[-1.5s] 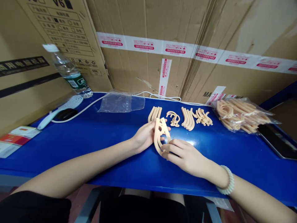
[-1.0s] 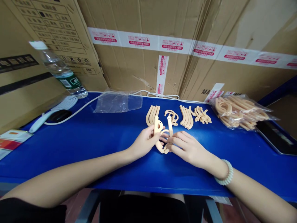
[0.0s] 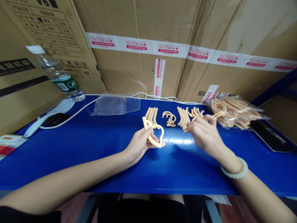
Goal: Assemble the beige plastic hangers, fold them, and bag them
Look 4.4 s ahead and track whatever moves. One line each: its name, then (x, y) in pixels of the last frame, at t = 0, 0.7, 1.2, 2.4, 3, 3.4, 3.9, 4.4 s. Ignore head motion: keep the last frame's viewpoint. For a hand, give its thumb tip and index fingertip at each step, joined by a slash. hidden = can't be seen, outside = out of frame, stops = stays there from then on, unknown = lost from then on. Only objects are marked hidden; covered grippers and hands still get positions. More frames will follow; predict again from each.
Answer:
beige curved hanger arm: (149, 135) (153, 137) (153, 136) (153, 134) (153, 136) (155, 138) (153, 138) (153, 136)
beige hanger hook: (161, 129) (166, 132) stops
beige curved hanger arm: (204, 120) (190, 118) stops
left hand: (156, 126)/(154, 135) (161, 128)/(158, 140) (161, 128)/(159, 138) (157, 129)/(160, 135) (159, 128)/(159, 137) (160, 129)/(159, 138) (162, 129)/(159, 138) (159, 127)/(157, 137)
right hand: (189, 128)/(184, 130) (193, 125)/(188, 127) (191, 127)/(188, 122) unknown

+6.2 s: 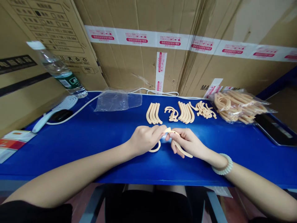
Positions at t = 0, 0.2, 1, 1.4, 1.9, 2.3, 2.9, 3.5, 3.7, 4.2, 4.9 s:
beige curved hanger arm: (160, 131) (160, 132) (148, 130) (149, 132) (152, 129) (158, 124) (149, 126) (145, 116) (144, 109) (146, 110) (147, 113)
beige hanger hook: (157, 149) (158, 149) (155, 141) (163, 136) (162, 123) (182, 118) (181, 123) (178, 125) (179, 121) (173, 113) hidden
small beige hanger clip: (180, 146) (179, 146) (200, 104) (206, 107) hidden hidden hidden hidden hidden hidden hidden
left hand: (162, 132)/(165, 129) (162, 131)/(161, 132) (158, 121)/(160, 125) (159, 118)/(158, 121) (159, 117)/(155, 118) (156, 117)/(149, 105) (167, 137)/(163, 137) (163, 132)/(162, 134) (154, 123)/(156, 124) (147, 122)/(152, 123) (166, 142)/(165, 121)
right hand: (169, 133)/(166, 140) (167, 134)/(167, 140) (197, 105)/(196, 110) (209, 106)/(203, 108) (171, 141)/(165, 129) (172, 137)/(169, 133) (169, 140)/(167, 136) (175, 127)/(173, 125) (176, 123)/(174, 121) (175, 119)/(171, 117) (179, 130)/(182, 110)

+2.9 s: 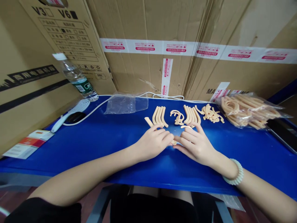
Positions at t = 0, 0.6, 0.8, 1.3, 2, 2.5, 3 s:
beige curved hanger arm: (155, 129) (154, 120) (152, 112) (153, 114) (153, 116) (154, 111) (156, 109)
beige hanger hook: (187, 127) (184, 129) (185, 125) (179, 117) hidden hidden hidden
row of beige hanger arms: (160, 116) (160, 116) (160, 116) (160, 116) (160, 114) (162, 110) (163, 108)
row of beige hanger arms: (192, 115) (192, 115) (192, 115) (192, 115) (193, 114) (194, 110) (193, 112)
pile of beige hanger hooks: (177, 117) (177, 117) (177, 117) (177, 117) (177, 117) (177, 117) (176, 111)
left hand: (173, 141)/(169, 141) (169, 135)/(169, 138) (160, 126)/(162, 127) (153, 125)/(158, 126) (172, 145)/(171, 125) (172, 138)/(171, 119) (171, 136)/(171, 117)
right hand: (176, 144)/(173, 140) (181, 131)/(179, 128) (182, 127)/(180, 125) (180, 123)/(177, 121) (185, 134)/(187, 114) (183, 131)/(186, 115) (173, 118)/(169, 111)

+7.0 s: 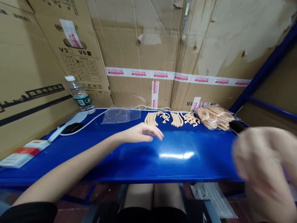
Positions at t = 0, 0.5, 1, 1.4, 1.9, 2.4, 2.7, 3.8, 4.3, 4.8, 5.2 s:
beige curved hanger arm: (146, 119) (146, 119) (146, 118) (146, 118) (141, 120) (165, 120) (160, 123) (149, 132) (149, 130) (149, 128) (151, 126)
beige hanger hook: hidden hidden hidden hidden (161, 119) (170, 124) (170, 119) (166, 121) stops
left hand: (152, 138)/(159, 142) (146, 129)/(149, 125) (146, 127)/(149, 125) (147, 126)/(150, 126) (144, 125)/(147, 127) (162, 127)/(164, 128) (160, 128)/(158, 120) (161, 131)/(158, 131) (161, 132)/(158, 131) stops

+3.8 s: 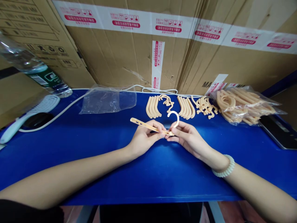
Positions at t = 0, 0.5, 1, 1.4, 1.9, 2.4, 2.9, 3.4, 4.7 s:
beige curved hanger arm: (148, 126) (148, 124) (149, 122) (151, 119) (148, 119) (147, 120) (147, 119) (148, 120) (143, 113)
beige hanger hook: (177, 118) (176, 117) (181, 118) (178, 118) (172, 113) (173, 114) (172, 115) (161, 122) (169, 103)
beige curved hanger arm: hidden hidden hidden (181, 107) (182, 105) (191, 108) (180, 110) (186, 118) (188, 122)
left hand: (166, 133)/(161, 134) (168, 135)/(162, 133) (169, 132)/(161, 128) (170, 135)/(163, 129) (166, 128)/(160, 125) (167, 131)/(160, 125) (167, 132)/(159, 125) (167, 133)/(160, 127) (163, 122)/(155, 117)
right hand: (171, 130)/(171, 129) (170, 130)/(170, 129) (168, 130)/(171, 129) (167, 132)/(168, 130) (182, 116)/(178, 110) (197, 109)/(193, 105) (182, 121)/(184, 115) (173, 132)/(172, 126) (182, 125)/(184, 121)

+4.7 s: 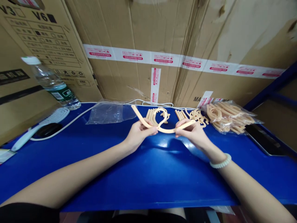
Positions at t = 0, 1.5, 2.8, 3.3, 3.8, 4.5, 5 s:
beige curved hanger arm: (143, 121) (152, 135) (154, 133) (152, 133) stops
beige hanger hook: (163, 114) (167, 124) (167, 122) stops
beige curved hanger arm: (179, 129) (180, 135) (180, 134) stops
left hand: (159, 129)/(152, 126) (144, 134)/(144, 135) (142, 131)/(144, 133) (140, 132)/(142, 133) (140, 133)/(141, 133) (136, 116)/(139, 119) (143, 121)/(135, 131)
right hand: (174, 131)/(177, 129) (188, 138)/(189, 138) (187, 137)/(189, 136) (186, 136)/(189, 135) (186, 135)/(189, 135) (183, 133)/(189, 134) (194, 129)/(191, 132)

